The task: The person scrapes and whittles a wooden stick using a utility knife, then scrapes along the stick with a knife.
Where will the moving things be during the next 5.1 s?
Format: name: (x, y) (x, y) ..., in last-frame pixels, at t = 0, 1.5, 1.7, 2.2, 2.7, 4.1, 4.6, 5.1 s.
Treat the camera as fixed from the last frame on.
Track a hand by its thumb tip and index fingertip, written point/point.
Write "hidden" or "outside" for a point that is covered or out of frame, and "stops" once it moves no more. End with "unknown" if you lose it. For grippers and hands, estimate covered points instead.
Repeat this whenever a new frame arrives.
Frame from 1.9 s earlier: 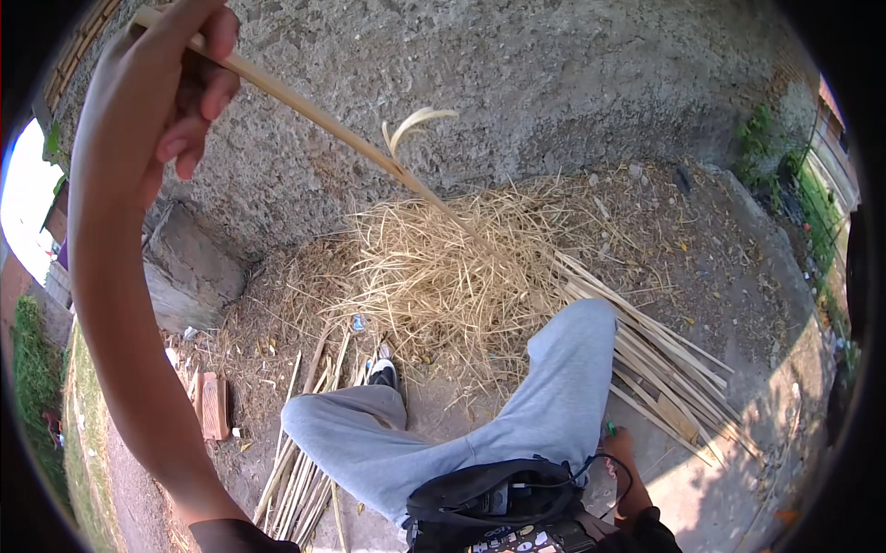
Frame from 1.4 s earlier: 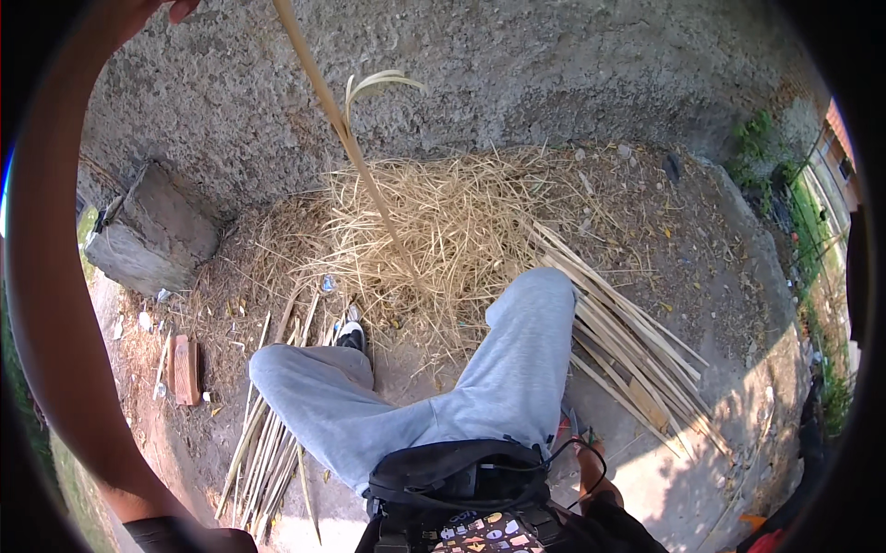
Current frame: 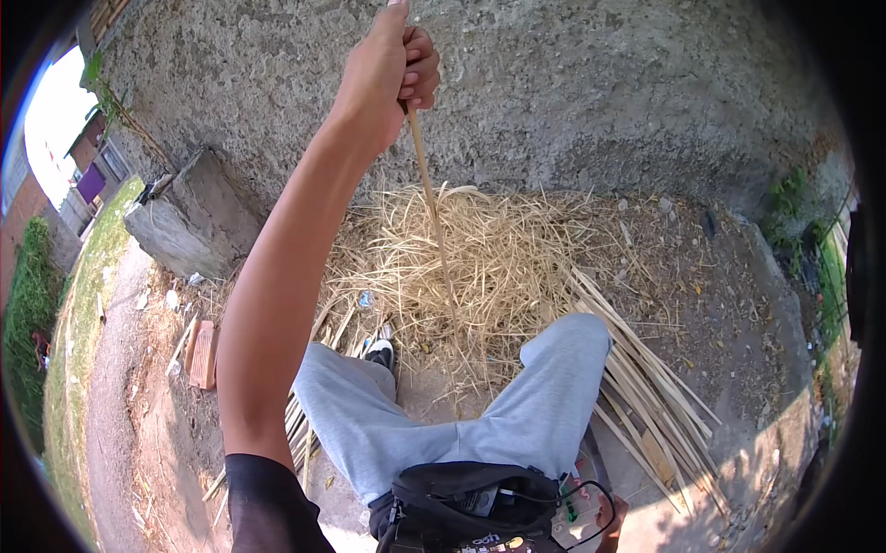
long thin bamboo strip: (431, 200) (437, 221) (444, 215) (450, 212) (444, 217) (427, 198) (396, 189) (384, 186)
large knife with wooden handle: (597, 463) (473, 239) (490, 227) (483, 230) (485, 196) (453, 233) (423, 227) (421, 222)
left hand: (399, 14)/(400, 57) (381, 26)/(395, 51) (390, 20)/(406, 44) (403, 25)/(420, 47) (398, 20)/(414, 48) (357, 40)/(364, 72) (306, 58)/(317, 81) (304, 66)/(315, 90)
right hand: (603, 496)/(604, 501) (490, 267)/(495, 292) (503, 248)/(486, 280) (495, 256)/(496, 281) (489, 229)/(486, 248) (473, 274)/(467, 292) (439, 274)/(442, 296) (434, 273)/(440, 299)

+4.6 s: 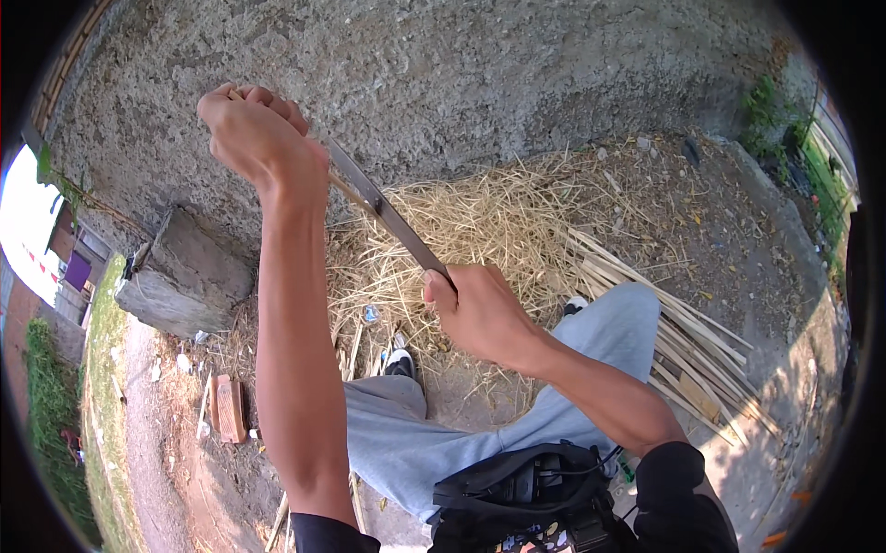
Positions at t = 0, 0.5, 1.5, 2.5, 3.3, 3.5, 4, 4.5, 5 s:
long thin bamboo strip: (363, 203) (349, 204) (356, 212) (383, 218) (350, 233) (339, 243) (335, 242) (333, 254) (327, 281)
large knife with wooden handle: (404, 232) (400, 229) (400, 233) (444, 287) (442, 287) (459, 296) (422, 305) (416, 311) (465, 347)
left hand: (228, 90)/(246, 111) (227, 99)/(244, 121) (229, 99)/(247, 122) (251, 63)/(270, 87) (198, 112)/(200, 170) (181, 129)/(181, 185) (181, 150)/(194, 177) (166, 161)/(177, 184) (142, 201)/(155, 235)
right hand: (434, 280)/(443, 301) (429, 280)/(442, 305) (427, 267)/(448, 296) (455, 304)/(473, 323) (464, 313)/(473, 332) (477, 323)/(493, 343) (447, 343)/(446, 345) (450, 342)/(455, 354) (477, 369)/(483, 375)

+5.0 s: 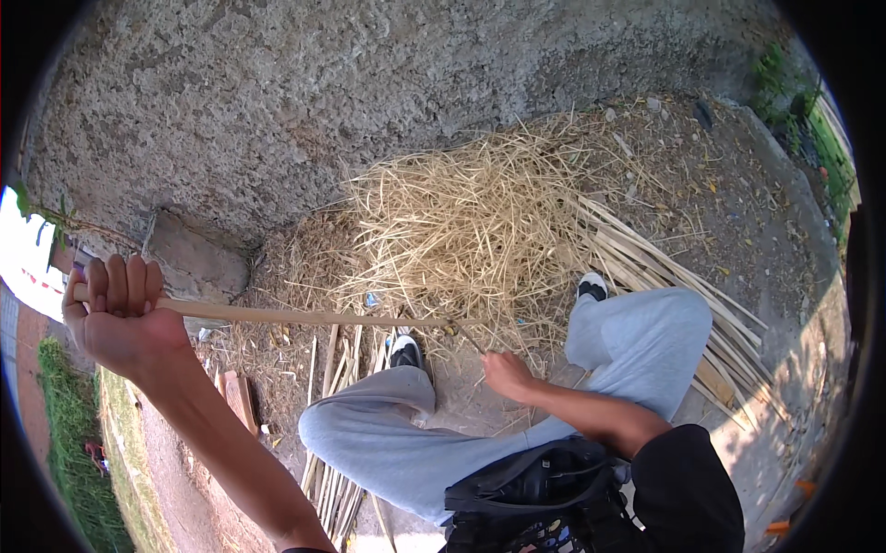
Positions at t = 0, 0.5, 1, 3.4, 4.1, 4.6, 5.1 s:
long thin bamboo strip: (298, 317) (302, 273) (332, 256) (323, 360) (319, 351) (332, 366) (339, 355)
large knife with wooden handle: (469, 340) (459, 298) (453, 299) (480, 328) (427, 327) (434, 331) (404, 333)
left hand: (80, 269)/(97, 310) (78, 167)/(126, 165) (104, 114)/(165, 110) (104, 407)/(116, 443) (78, 378)/(107, 419) (70, 394)/(93, 414) (69, 384)/(96, 405)
right hand: (483, 364)/(490, 369) (483, 325)/(486, 340) (479, 322)/(483, 336) (483, 352)/(491, 362) (459, 355)/(467, 362) (465, 355)/(473, 363) (447, 360)/(459, 366)

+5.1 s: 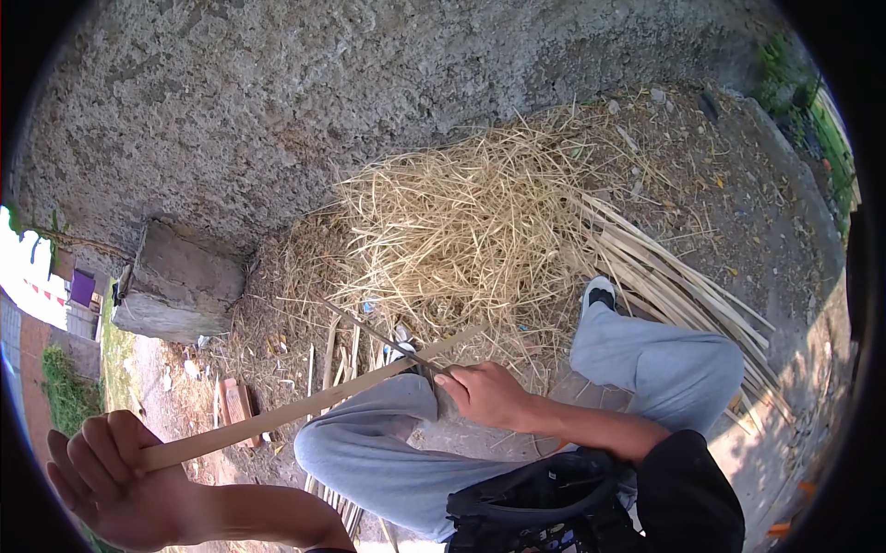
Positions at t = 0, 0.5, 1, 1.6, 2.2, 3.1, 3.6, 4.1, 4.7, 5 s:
long thin bamboo strip: (321, 401) (311, 371) (321, 334) (330, 337) (342, 334) (297, 323) (253, 393) (325, 317) (455, 223) (425, 229)
large knife with wooden handle: (401, 351) (444, 333) (449, 322) (424, 325) (521, 343) (478, 325) (546, 238) (521, 196) (684, 153) (663, 165)
left hand: (55, 447)/(82, 469) (49, 408)/(74, 429) unknown
right hand: (447, 381)/(460, 385) (476, 367)/(485, 374) (476, 358)/(488, 371) (464, 361)/(474, 372) (503, 363)/(511, 372) (495, 348)/(507, 354) (554, 288)/(559, 298) (510, 245)/(517, 250) (625, 148)/(645, 159) (607, 159)/(628, 170)

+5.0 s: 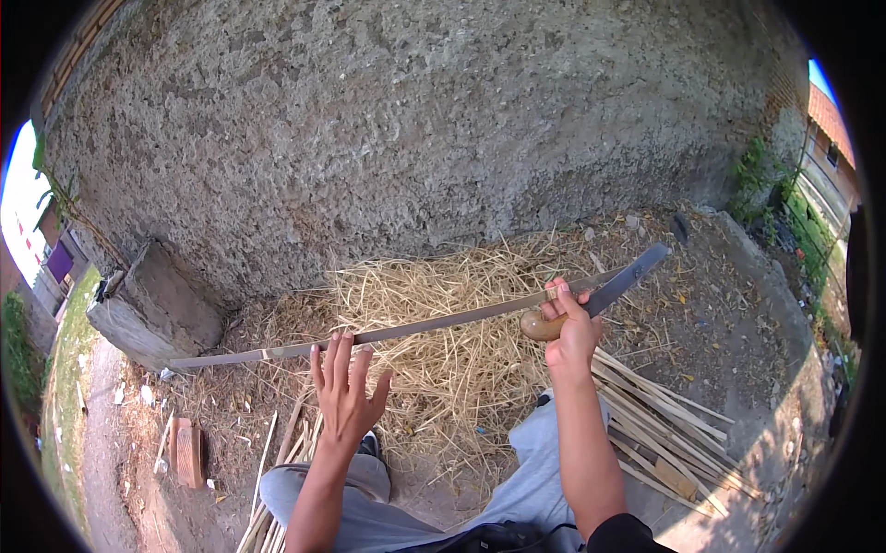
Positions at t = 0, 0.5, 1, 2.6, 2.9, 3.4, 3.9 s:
long thin bamboo strip: (408, 329) (403, 358) (420, 368) (439, 350) (414, 355) (396, 378) (404, 418)
large knife with wooden handle: (609, 292) (579, 288) (555, 295) (541, 314) (539, 290) (517, 286) (440, 349)
left hand: (377, 371)/(358, 346) (391, 358)/(376, 338) (407, 366)/(408, 371) (423, 369)/(417, 353) (400, 371)/(396, 364) (376, 407)/(389, 421) (384, 458)/(385, 471)
right hand: (563, 287)/(580, 297) (533, 296)/(551, 303) (498, 314)/(517, 321) (492, 315)/(508, 325) (503, 308)/(503, 311) (524, 336)/(521, 353) (486, 382)/(495, 381)

